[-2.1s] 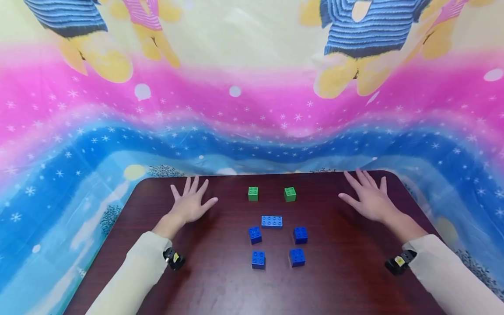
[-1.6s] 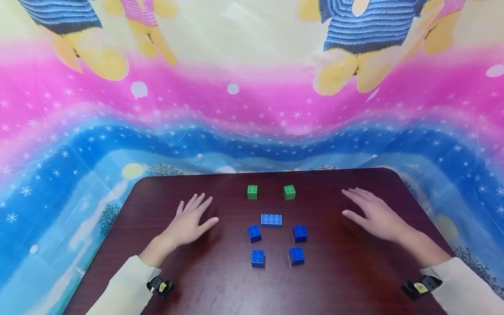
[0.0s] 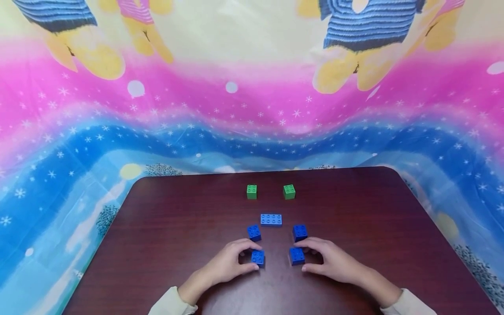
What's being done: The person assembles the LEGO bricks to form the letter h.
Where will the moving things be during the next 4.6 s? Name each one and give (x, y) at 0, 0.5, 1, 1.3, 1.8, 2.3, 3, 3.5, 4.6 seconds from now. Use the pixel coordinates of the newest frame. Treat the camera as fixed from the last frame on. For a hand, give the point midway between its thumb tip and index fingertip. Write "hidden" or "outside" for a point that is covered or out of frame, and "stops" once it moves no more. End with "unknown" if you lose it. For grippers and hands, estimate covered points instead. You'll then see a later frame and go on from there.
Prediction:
dark blue square brick: (258, 258) (260, 256) (264, 256) (267, 256) (271, 254) (276, 253) stops
dark blue square brick: (297, 255) (297, 255) (297, 255) (296, 253) (295, 252) (289, 249) (286, 248) (282, 248) (280, 246)
left hand: (263, 259) (265, 257) (270, 257) (272, 257) (276, 257) stops
right hand: (300, 257) (298, 257) (297, 255) (297, 253) (294, 252) (290, 248) (287, 248) (283, 249) (280, 246)

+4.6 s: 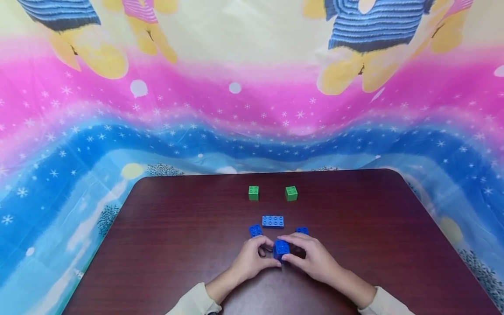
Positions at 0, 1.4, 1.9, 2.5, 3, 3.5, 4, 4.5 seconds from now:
dark blue square brick: (277, 257) (279, 258) (279, 258) (279, 257) (279, 258) (280, 259) (276, 260) (258, 261)
dark blue square brick: (282, 249) (281, 248) (281, 249) (280, 248) (280, 248) (280, 248) (275, 250) (256, 251)
left hand: (281, 257) (281, 258) (281, 258) (281, 257) (281, 257) (281, 256) (275, 258) (258, 258)
right hand: (282, 248) (280, 250) (281, 250) (280, 250) (281, 248) (283, 248) (295, 240) (305, 232)

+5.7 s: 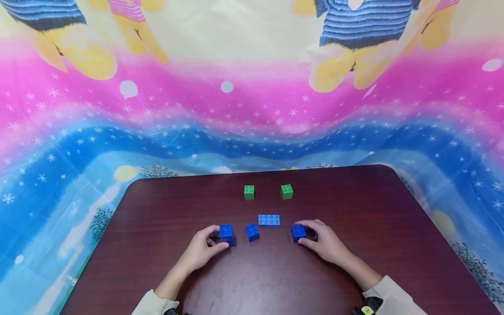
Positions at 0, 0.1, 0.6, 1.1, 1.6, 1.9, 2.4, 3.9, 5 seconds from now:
dark blue square brick: (252, 232) (252, 232) (252, 232) (252, 232) (252, 232) (252, 232) (252, 232) (258, 234) (267, 239)
left hand: (229, 240) (229, 240) (224, 229) (225, 226) (246, 235) (259, 240) (267, 242) (262, 235) (271, 241)

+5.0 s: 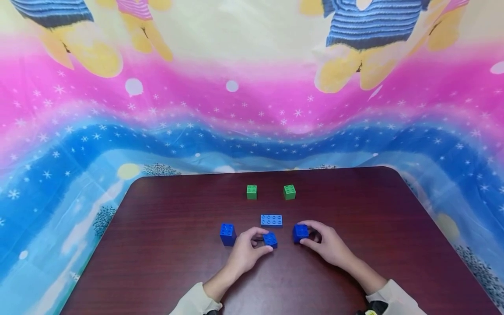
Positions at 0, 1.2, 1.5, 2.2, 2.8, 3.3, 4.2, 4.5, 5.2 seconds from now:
dark blue square brick: (301, 233) (289, 239) (286, 239) (284, 238) (281, 236) stops
right hand: (302, 234) (288, 239) (286, 240) (284, 240) (281, 237) stops

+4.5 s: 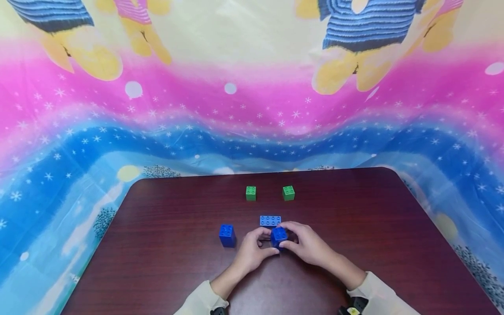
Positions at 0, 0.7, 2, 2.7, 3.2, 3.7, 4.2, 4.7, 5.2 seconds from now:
left hand: (279, 243) (279, 244) (280, 243) (279, 243) (277, 242) (273, 252) (260, 265) (245, 269) (234, 260)

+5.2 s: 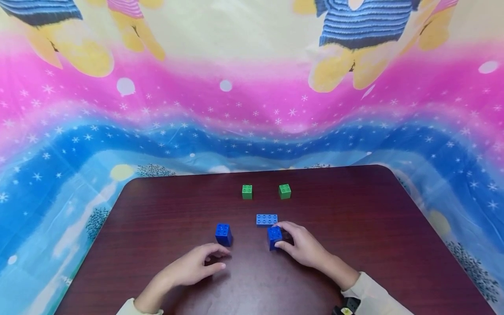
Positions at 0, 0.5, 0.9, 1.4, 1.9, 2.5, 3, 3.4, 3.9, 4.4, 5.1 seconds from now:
dark blue square brick: (224, 242) (224, 242) (224, 242) (225, 240) (226, 240) (234, 241) (238, 240) (241, 241) stops
dark blue square brick: (223, 231) (223, 231) (223, 231) (222, 229) (225, 230) (233, 232) (236, 231) (240, 230) stops
dark blue square brick: (274, 246) (273, 246) (274, 246) (273, 246) (273, 245) (268, 244) (262, 244) stops
dark blue square brick: (275, 234) (274, 234) (274, 234) (274, 233) (274, 233) (268, 232) (263, 232) stops
left hand: (230, 260) (214, 252) (216, 236) (225, 230) (228, 235) (237, 237) (240, 237) stops
right hand: (277, 236) (277, 235) (276, 236) (276, 236) (275, 235) (270, 235) (265, 234) (263, 235) (263, 235) (264, 239) (273, 243)

